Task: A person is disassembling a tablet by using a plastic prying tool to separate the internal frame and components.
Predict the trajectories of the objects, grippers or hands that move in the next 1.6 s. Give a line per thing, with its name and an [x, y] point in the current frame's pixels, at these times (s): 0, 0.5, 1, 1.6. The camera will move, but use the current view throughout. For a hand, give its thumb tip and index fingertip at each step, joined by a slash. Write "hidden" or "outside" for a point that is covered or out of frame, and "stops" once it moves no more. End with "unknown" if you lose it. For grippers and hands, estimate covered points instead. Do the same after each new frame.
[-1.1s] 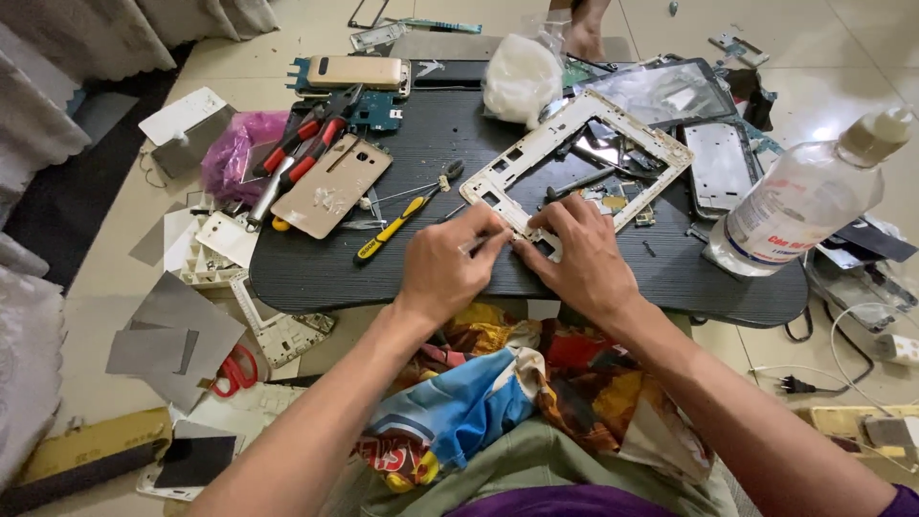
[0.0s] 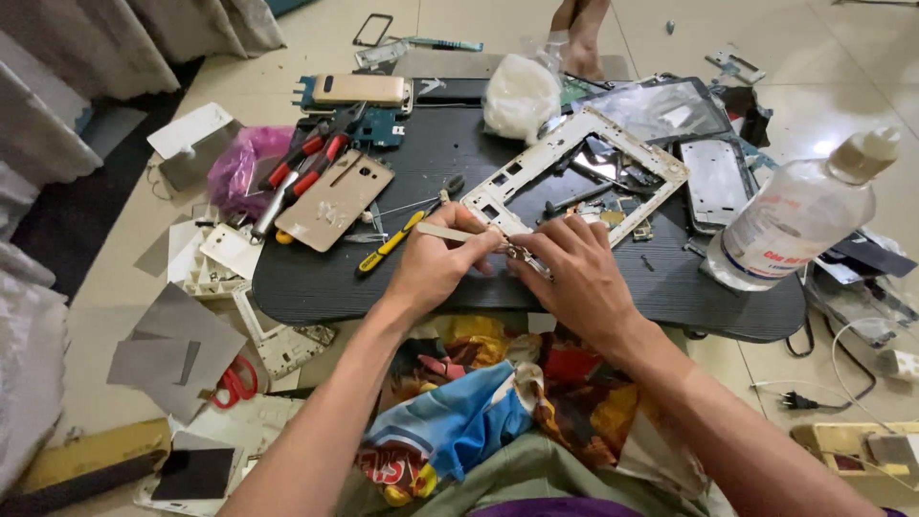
thin flat silver prying tool: [451, 234] [454, 239] [428, 230] [441, 241]
left hand: [502, 241]/[487, 242] [506, 250]/[493, 247] [471, 223]/[460, 225] [477, 232]/[470, 233]

